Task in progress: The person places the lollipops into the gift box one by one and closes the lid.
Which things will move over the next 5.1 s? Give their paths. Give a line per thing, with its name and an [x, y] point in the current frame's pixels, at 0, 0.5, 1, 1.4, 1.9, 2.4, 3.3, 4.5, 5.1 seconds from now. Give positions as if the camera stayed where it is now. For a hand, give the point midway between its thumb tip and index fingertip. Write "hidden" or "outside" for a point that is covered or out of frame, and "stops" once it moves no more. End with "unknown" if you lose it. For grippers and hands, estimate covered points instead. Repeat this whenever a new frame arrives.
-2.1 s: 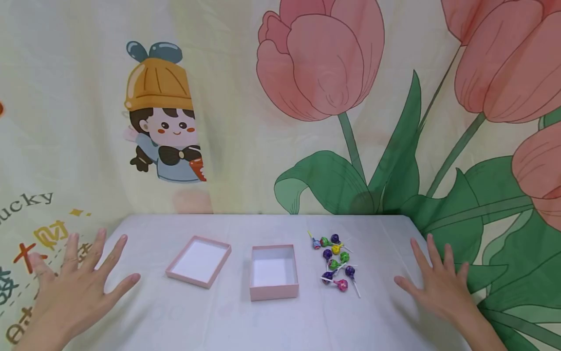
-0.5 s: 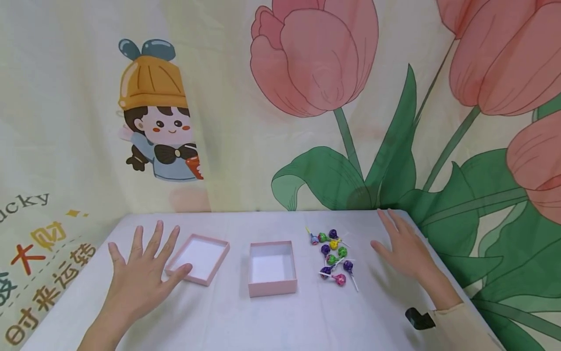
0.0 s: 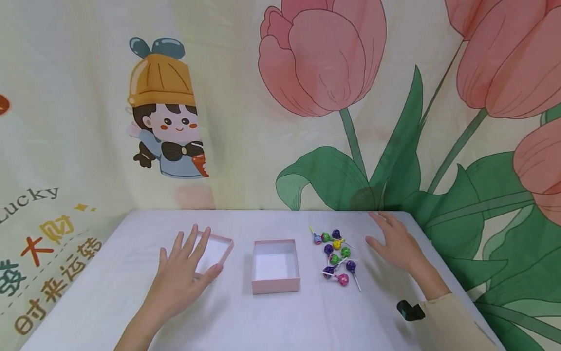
purple lollipop: [336, 234] [336, 234] [336, 234] [336, 234] [336, 234] [335, 233] [337, 232] [278, 243] [269, 250]
left hand: [205, 245] [224, 246] [233, 249] [239, 255] [241, 259] [242, 261] [243, 262] stops
right hand: [353, 224] [342, 217] [330, 214] [323, 218] [322, 224] [321, 230] [321, 229] [264, 244] [254, 250]

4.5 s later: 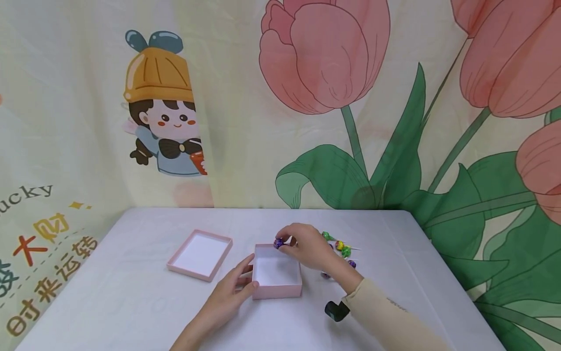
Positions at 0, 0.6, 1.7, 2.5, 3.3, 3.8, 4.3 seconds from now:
purple lollipop: [279, 243] [269, 250] [263, 261] stops
right hand: [264, 243] [253, 250] [248, 258] [250, 259] [270, 243] [302, 224] [309, 231]

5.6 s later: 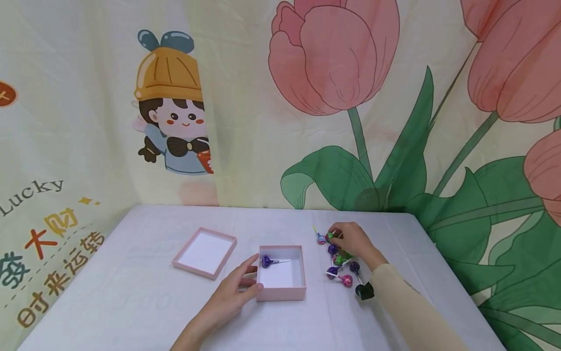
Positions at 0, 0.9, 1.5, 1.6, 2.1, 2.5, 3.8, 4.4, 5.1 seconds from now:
green lollipop: [330, 236] [320, 228] [289, 238] [285, 241] [273, 255] [269, 262] [267, 268] [267, 268] [265, 272]
right hand: [314, 236] [304, 229] [274, 239] [270, 242] [258, 255] [255, 262] stops

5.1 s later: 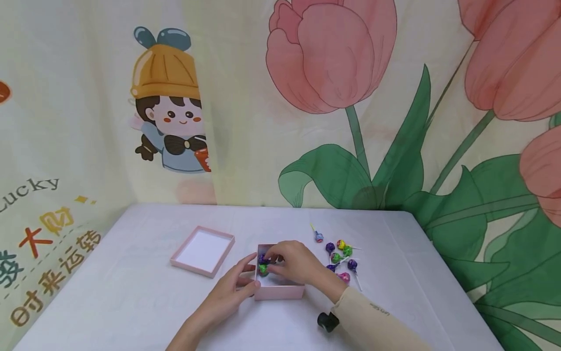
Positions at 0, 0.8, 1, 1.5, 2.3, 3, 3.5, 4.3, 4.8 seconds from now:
blue lollipop with yellow stick: [318, 237] [318, 237] [318, 237] [320, 236] [324, 236] [301, 233] [280, 247] [265, 268] [263, 272]
right hand: [254, 262] [298, 230] [300, 234] [304, 236] [306, 237] [285, 234] [264, 248] [249, 268] [247, 271]

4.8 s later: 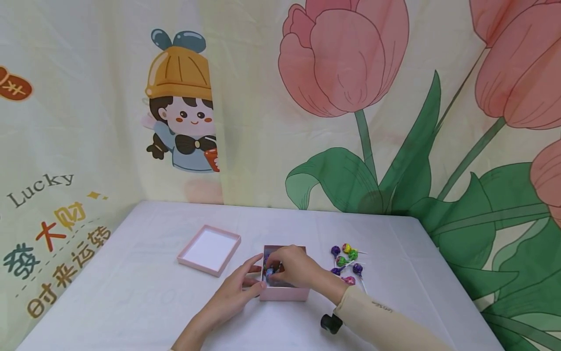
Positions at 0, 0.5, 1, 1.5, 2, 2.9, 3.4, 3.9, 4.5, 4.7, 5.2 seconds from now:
yellow lollipop: [346, 249] [346, 249] [346, 249] [346, 249] [346, 249] [346, 249] [347, 248] [347, 247] [338, 240] [328, 239] [306, 247]
right hand: [254, 271] [252, 274] [252, 274] [273, 257] [306, 240] [330, 241] [330, 245] [329, 247] [321, 240] [312, 240] [291, 246]

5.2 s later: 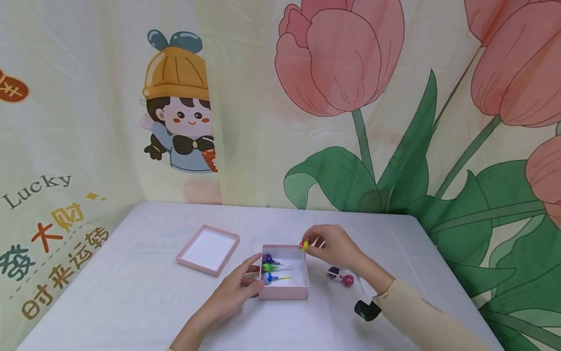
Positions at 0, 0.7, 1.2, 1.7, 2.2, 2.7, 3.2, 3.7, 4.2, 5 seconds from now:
yellow lollipop: [304, 246] [284, 256] [277, 264] [270, 277] [268, 281] [266, 284] stops
right hand: [289, 246] [270, 256] [263, 264] [256, 275] [255, 278] [253, 282] [254, 281] [284, 251] [308, 239] [317, 245]

